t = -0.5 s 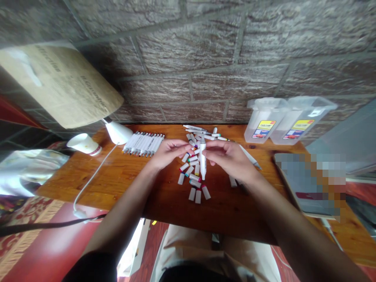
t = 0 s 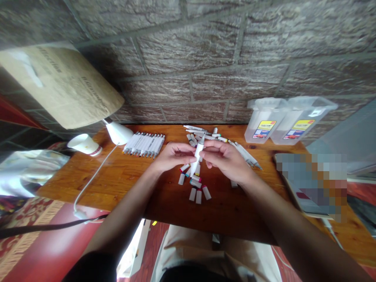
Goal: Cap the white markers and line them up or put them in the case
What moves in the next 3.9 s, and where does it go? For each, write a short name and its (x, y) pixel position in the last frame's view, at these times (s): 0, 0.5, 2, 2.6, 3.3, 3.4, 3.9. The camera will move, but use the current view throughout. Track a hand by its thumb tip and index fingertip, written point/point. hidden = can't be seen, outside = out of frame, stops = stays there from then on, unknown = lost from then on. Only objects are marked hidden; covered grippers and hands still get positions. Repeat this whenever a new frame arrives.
white marker: (197, 157) (196, 159) (166, 148) (164, 144) stops
white marker: (235, 174) (235, 174) (235, 174) (232, 174) (209, 156) (203, 156) (198, 155)
left hand: (198, 162)/(198, 155) (198, 160)/(199, 152) (167, 148)/(166, 147) (164, 145)/(163, 142) (175, 141)/(174, 141) (187, 144)/(185, 149) (202, 155)/(202, 156)
right hand: (199, 155)/(200, 151) (198, 152)/(198, 149) (224, 154)/(228, 157) (220, 168)/(224, 168) (208, 148)/(207, 147) (206, 147)/(205, 147) (201, 149)/(200, 147)

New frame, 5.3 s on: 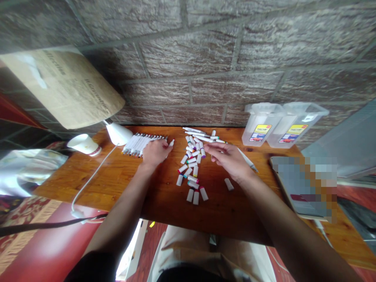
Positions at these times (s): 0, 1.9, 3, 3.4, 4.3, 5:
white marker: hidden (235, 155) (189, 146) (171, 149) (169, 146) (170, 145)
left hand: (171, 147)/(168, 149) (167, 143)/(164, 145) (191, 150)/(189, 145) (173, 144)/(172, 145) (169, 146)/(168, 146) (169, 145)/(168, 145)
right hand: (204, 147)/(203, 145) (232, 152)/(235, 158) (198, 149)/(194, 152) (198, 149)/(197, 153) (197, 153)/(197, 155) (198, 153)/(198, 156)

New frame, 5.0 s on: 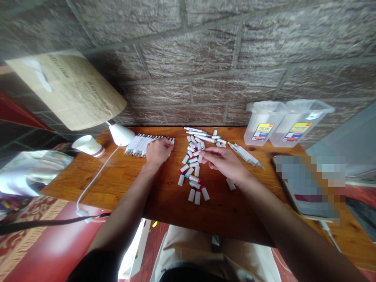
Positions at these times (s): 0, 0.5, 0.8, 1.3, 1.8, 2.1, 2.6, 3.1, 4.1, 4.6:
pile of white marker caps: (193, 166) (193, 166) (194, 166) (195, 166) (200, 167) (198, 168) (206, 169) (213, 166) (215, 164) (216, 163)
white marker cap: (231, 185) (231, 185) (231, 185) (231, 185) (231, 185) (231, 185) (231, 185) (234, 205) (269, 204) (238, 185)
left hand: (171, 145)/(170, 145) (183, 141)/(181, 135) (204, 157)/(201, 142) (206, 157)/(204, 143) (210, 164)/(216, 151) (190, 193)/(202, 146) (198, 209)/(212, 155) (210, 175)/(211, 144) (194, 173)/(188, 163) (208, 177)/(204, 144)
right hand: (199, 152)/(199, 155) (208, 150)/(205, 150) (216, 147)/(215, 144) (221, 147)/(214, 145) (216, 149)/(207, 143) (209, 152)/(205, 143) (211, 151)/(210, 149) (217, 150)/(217, 154) (263, 205)/(264, 201) (236, 187)/(235, 183)

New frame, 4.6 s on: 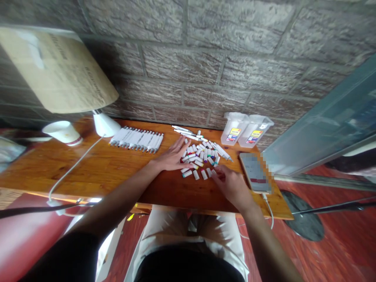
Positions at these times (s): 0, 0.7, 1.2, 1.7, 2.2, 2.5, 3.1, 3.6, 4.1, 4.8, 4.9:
white marker cap: (215, 173) (206, 166) hidden hidden hidden hidden hidden hidden hidden hidden hidden
white marker: (190, 136) (190, 136) (190, 136) (189, 137) (185, 132) (179, 138) (180, 142) (180, 142) (161, 139) (162, 143) (162, 143)
left hand: (193, 167)/(190, 141) (198, 159)/(200, 144) (186, 184)/(193, 143) (193, 184)/(198, 143) (179, 135)/(181, 137) (183, 141)/(182, 141) (180, 142)/(181, 143) (184, 146)/(179, 143) (167, 135)/(164, 136) (165, 142)/(161, 140) (165, 141)/(161, 140)
right hand: (213, 175)/(213, 172) (211, 169)/(209, 168) (202, 142)/(199, 143) (195, 140)/(193, 141) (187, 139)/(183, 137) (181, 145)/(175, 143) (180, 147)/(173, 146) (179, 147)/(174, 146) (184, 142)/(182, 145) (183, 143)/(181, 149) (184, 143)/(181, 148)

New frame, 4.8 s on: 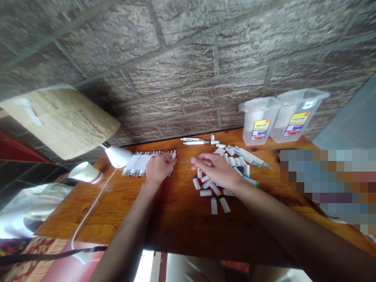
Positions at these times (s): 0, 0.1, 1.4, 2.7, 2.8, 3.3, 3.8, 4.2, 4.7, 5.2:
white marker: (196, 143) (196, 143) (191, 146) (191, 168) (190, 169) (192, 166) (189, 166) (189, 168) (193, 165) (177, 162)
left hand: (175, 159)/(172, 158) (174, 158)/(172, 157) (174, 158)/(169, 149) (174, 158)/(170, 151) (174, 159)/(170, 151) (187, 159)/(190, 165) (186, 159)/(194, 165) (191, 167)/(193, 168) (195, 164)/(194, 162) (180, 157)/(179, 160)
right hand: (191, 159)/(191, 166) (192, 159)/(191, 166) (195, 145)/(195, 145) (191, 177)/(187, 174) (190, 177)/(185, 173) (193, 171)/(185, 164) (192, 174)/(186, 165) (189, 178)/(184, 171) (188, 173)/(190, 167) (189, 169)/(191, 167)

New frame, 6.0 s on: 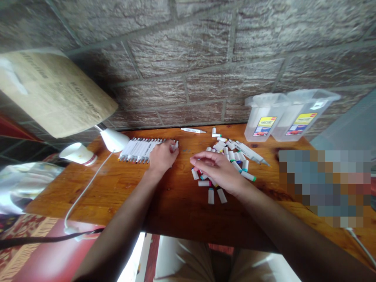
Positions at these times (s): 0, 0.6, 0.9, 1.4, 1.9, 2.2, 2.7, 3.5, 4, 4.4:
white marker: (193, 130) (193, 130) (193, 130) (193, 130) (190, 133) (188, 127) (194, 149) (193, 155) (192, 156) (196, 153)
left hand: (176, 149)/(176, 146) (176, 151)/(175, 150) (175, 149)/(175, 150) (171, 137)/(171, 139) (162, 134)/(164, 136) (167, 131)/(172, 137) (194, 150)/(201, 148) (193, 152)/(198, 149) (193, 154)/(196, 151) (197, 153)/(196, 151)
right hand: (189, 161)/(190, 161) (189, 161)/(191, 161) (190, 160)/(192, 161) (198, 136)/(196, 135) (192, 135)/(193, 134) (189, 133)/(190, 135) (194, 157)/(189, 154) (191, 163)/(183, 160) (190, 165)/(183, 159) (193, 157)/(193, 156)

